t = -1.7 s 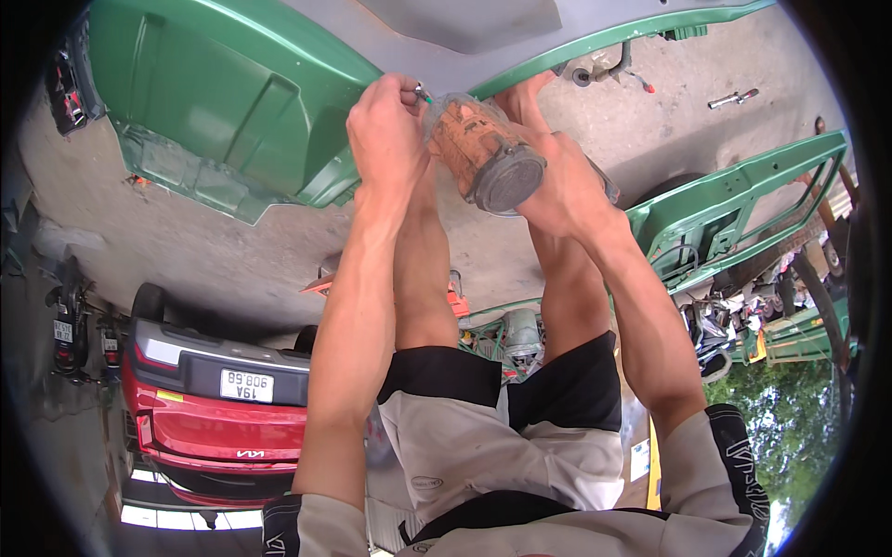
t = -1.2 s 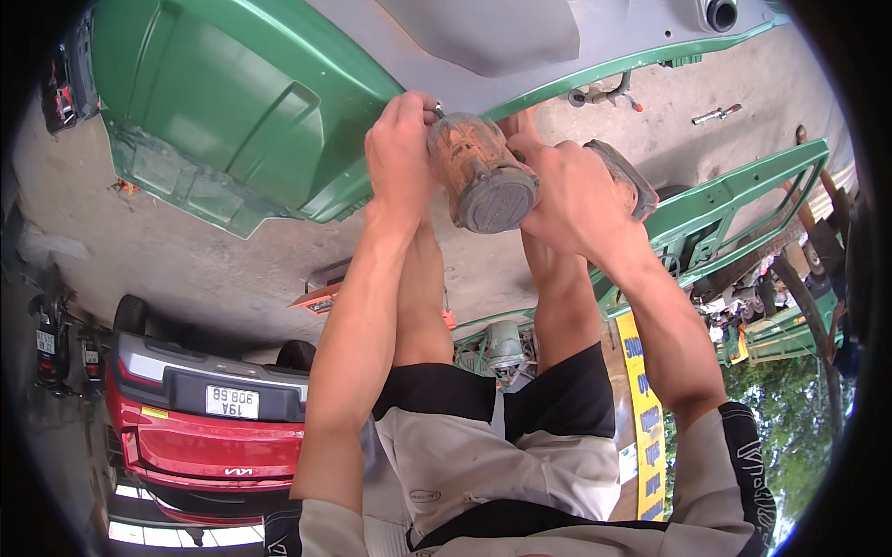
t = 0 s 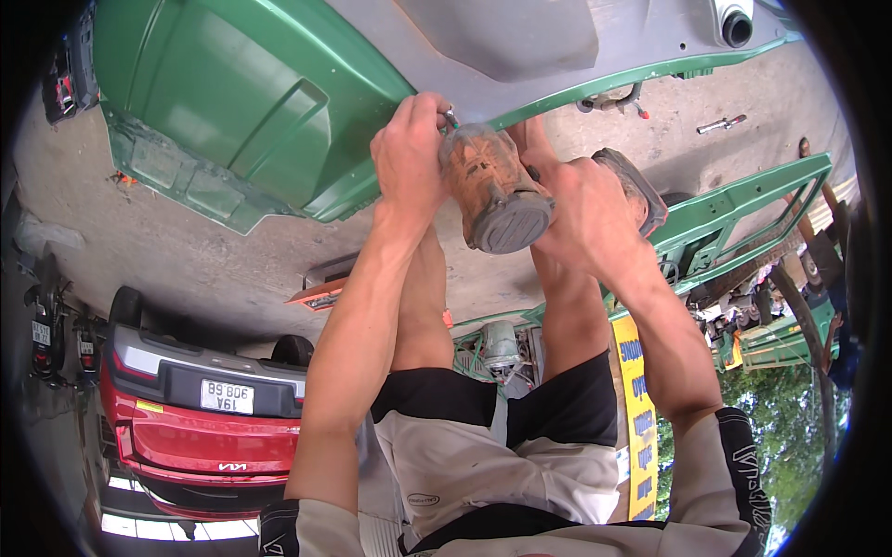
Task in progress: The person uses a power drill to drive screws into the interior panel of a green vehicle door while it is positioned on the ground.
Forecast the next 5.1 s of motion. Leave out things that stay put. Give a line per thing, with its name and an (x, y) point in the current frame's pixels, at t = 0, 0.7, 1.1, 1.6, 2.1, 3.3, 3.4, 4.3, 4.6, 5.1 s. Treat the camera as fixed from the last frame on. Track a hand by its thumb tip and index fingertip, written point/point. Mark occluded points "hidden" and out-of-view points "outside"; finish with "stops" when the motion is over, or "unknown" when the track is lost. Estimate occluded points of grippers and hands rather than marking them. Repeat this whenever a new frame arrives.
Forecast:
orange cordless impact driver: (493, 187) (626, 202) (641, 132) (674, 129) (706, 150) (569, 267) (562, 265) (531, 257) (497, 250) (504, 194)
small metal screw: hidden outside outside outside outside (401, 225) (397, 227) (403, 171) (418, 129) (449, 104)
small metal screw: (447, 113) (570, 72) (610, 22) (635, 30) hidden hidden hidden hidden hidden hidden
left hand: (443, 124)/(444, 108) (575, 77)/(575, 59) (630, 36)/(620, 12) (625, 24)/(637, 6) outside (401, 237)/(427, 214) (395, 237)/(415, 209) (394, 166)/(404, 171) (398, 127)/(420, 132) (444, 114)/(461, 115)
right hand: (529, 211)/(531, 171) (586, 234)/(603, 185) (620, 153)/(628, 120) (667, 151)/(625, 113) (703, 178)/(661, 135) (521, 316)/(522, 257) (514, 315)/(516, 261) (497, 296)/(498, 253) (483, 277)/(490, 232) (516, 227)/(515, 182)

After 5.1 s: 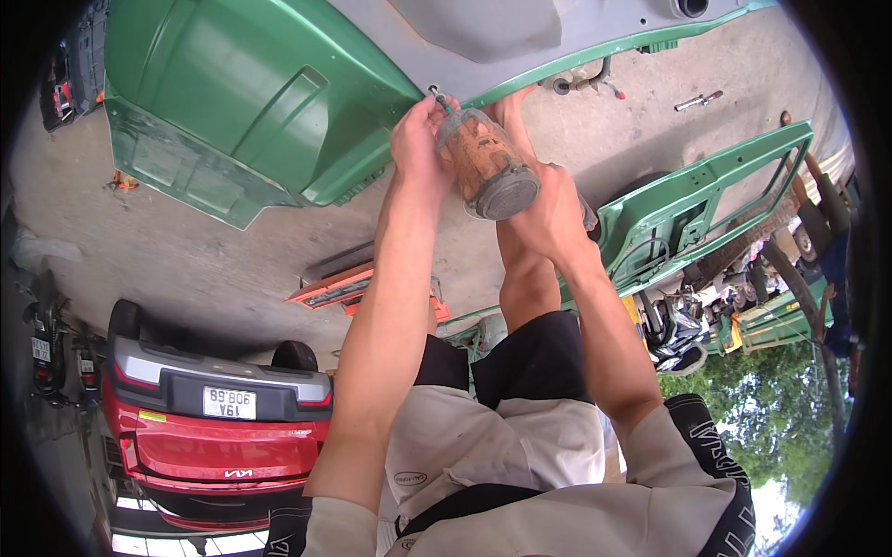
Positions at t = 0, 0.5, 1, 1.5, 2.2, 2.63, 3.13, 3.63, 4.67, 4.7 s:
orange cordless impact driver: (488, 164) (468, 153) (463, 156) (466, 157) (463, 156) (466, 150) (461, 146) (443, 146) (681, 141) (685, 143)
left hand: (429, 99)/(445, 99) (422, 101)/(440, 99) (391, 151)/(397, 125) (497, 154)/(456, 123) (492, 149)/(449, 116) (497, 147)/(455, 114) (451, 146)/(421, 115) (445, 133)/(445, 126) outside outside
right hand: (500, 193)/(497, 153) (506, 178)/(505, 158) (504, 183)/(499, 144) (495, 183)/(504, 160) (490, 173)/(500, 158) (494, 175)/(501, 159) (500, 179)/(503, 149) (489, 163)/(493, 141) (683, 180)/(649, 133) (686, 182)/(655, 132)

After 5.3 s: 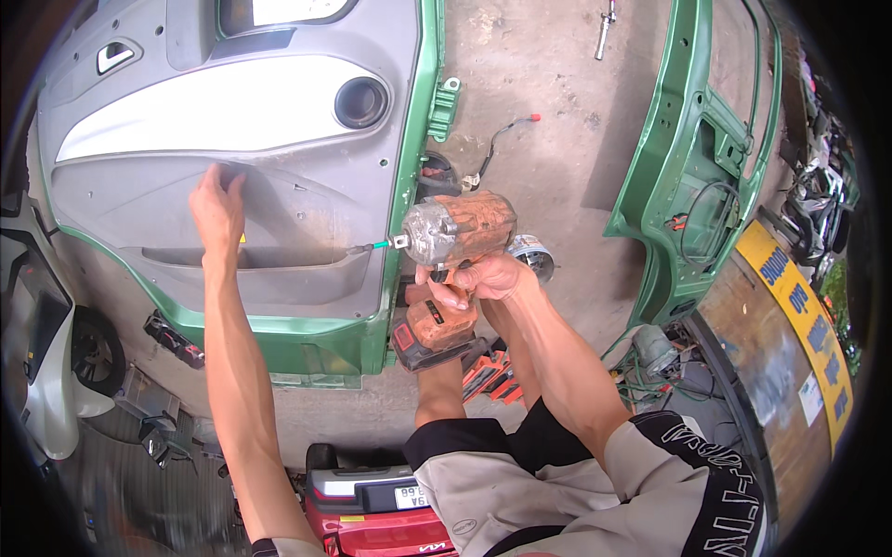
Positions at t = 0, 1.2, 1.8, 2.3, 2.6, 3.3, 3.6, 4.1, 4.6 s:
orange cordless impact driver: (460, 234) (528, 221) (512, 217) (480, 215) (457, 197) (430, 189) (447, 176) (453, 170) (429, 185)
small metal screw: (230, 170) (406, 198) (399, 208) (397, 181) (403, 161) (402, 160) (388, 164) (392, 159) (398, 160)
left hand: (237, 175)/(227, 174) (390, 199)/(411, 192) (384, 211)/(401, 202) (388, 181)/(405, 181) (396, 166)/(404, 163) (398, 176)/(409, 166) (401, 177)/(411, 168) (400, 234)/(367, 223) (440, 169)/(414, 177)
right hand: (462, 278)/(423, 268) (500, 264)/(491, 243) (492, 261)/(490, 231) (463, 248)/(461, 218) (468, 221)/(463, 193) (465, 195)/(461, 181) (478, 179)/(463, 168) (480, 180)/(466, 161) (480, 206)/(479, 190)

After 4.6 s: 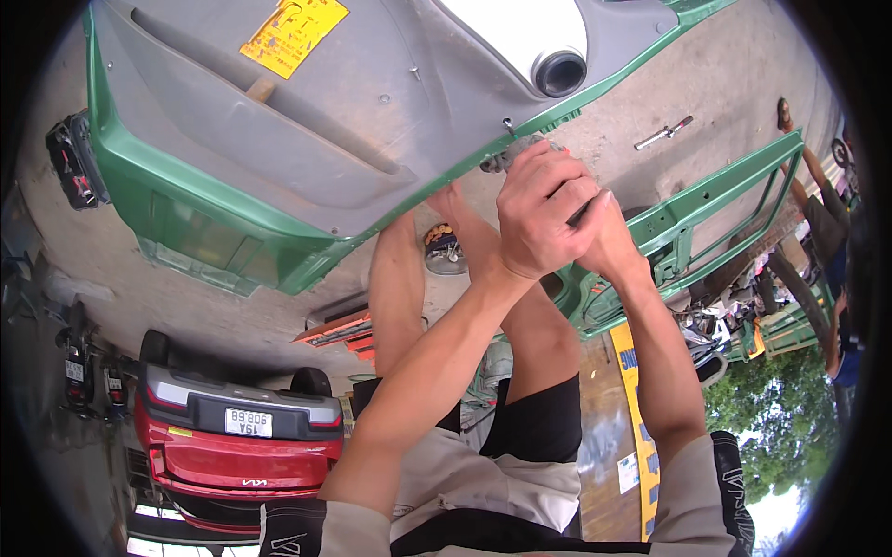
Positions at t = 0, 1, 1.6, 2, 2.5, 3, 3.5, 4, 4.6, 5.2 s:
left hand: (597, 193)/(591, 189) (594, 182)/(589, 182) (592, 181)/(587, 183) stops

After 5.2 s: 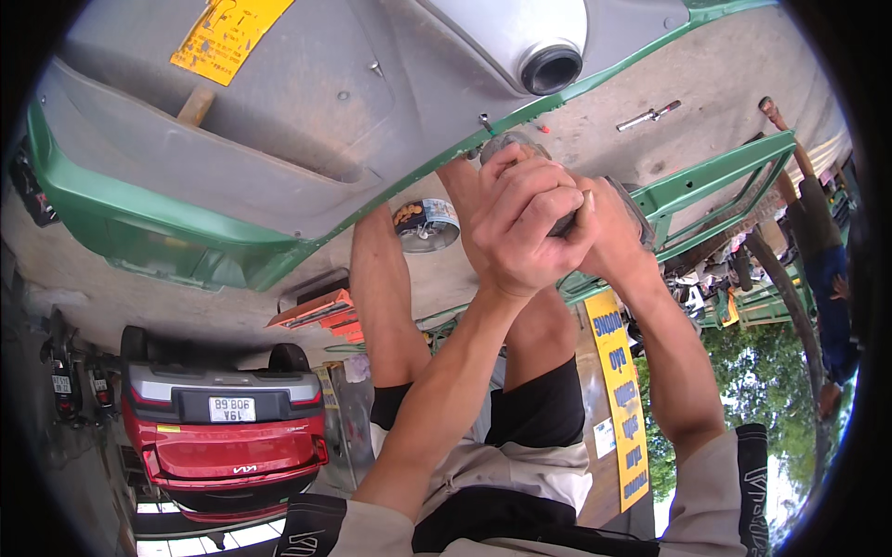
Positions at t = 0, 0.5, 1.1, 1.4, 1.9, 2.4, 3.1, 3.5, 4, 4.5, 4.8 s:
orange cordless impact driver: (538, 184) (538, 186) (535, 184) (529, 190) (531, 177) (528, 187) (531, 192) (534, 211) (509, 225) (531, 250) (502, 243)
small metal screw: (484, 120) (487, 119) (482, 125) (489, 130) (488, 120) (485, 121) (488, 120) (487, 125) (422, 142) (341, 97) hidden
left hand: (581, 196)/(574, 200) (578, 197)/(571, 201) (584, 196)/(577, 199) (425, 159)/(445, 154) (474, 117)/(503, 117) (474, 118)/(499, 120) (475, 117)/(499, 113) (484, 127)/(499, 132) (408, 140)/(435, 142) (353, 105)/(333, 81) (330, 94)/(326, 80)
right hand: (545, 224)/(549, 192) (547, 225)/(548, 193) (544, 215)/(553, 181) (547, 209)/(562, 172) (545, 203)/(557, 179) (545, 217)/(553, 185) (546, 226)/(557, 187) (544, 237)/(558, 201) (491, 245)/(491, 204) (483, 270)/(479, 230) (457, 268)/(474, 215)

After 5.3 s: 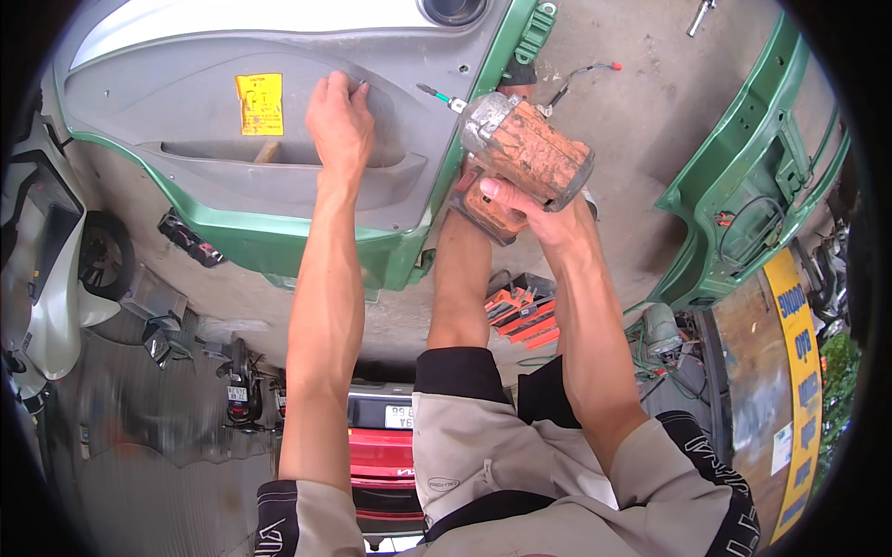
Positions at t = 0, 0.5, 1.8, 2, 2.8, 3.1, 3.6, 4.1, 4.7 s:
orange cordless impact driver: (527, 153) (517, 150) (520, 147) (540, 140) (544, 145) (546, 136) (554, 180) (550, 178) (543, 164)
small metal screw: (357, 82) (351, 82) (467, 170) (476, 161) (492, 175) (488, 172) (419, 109) (422, 110) (424, 102)
small metal washer: hidden hidden (464, 167) (468, 156) (489, 172) (487, 170) (421, 108) stops
left hand: (363, 89)/(352, 91) (364, 83)/(355, 81) (456, 163)/(445, 167) (461, 160)/(459, 154) (478, 163)/(488, 163) (474, 167)/(486, 162) (399, 108)/(416, 103) (397, 105)/(416, 104) (406, 101)/(424, 96)
right hand: (483, 188)/(499, 138) (478, 179)/(482, 155) (466, 184)/(477, 141) (482, 176)/(489, 150) (494, 184)/(497, 153) (492, 180)/(494, 145) (509, 204)/(514, 166) (508, 212)/(523, 128) (508, 201)/(518, 128)

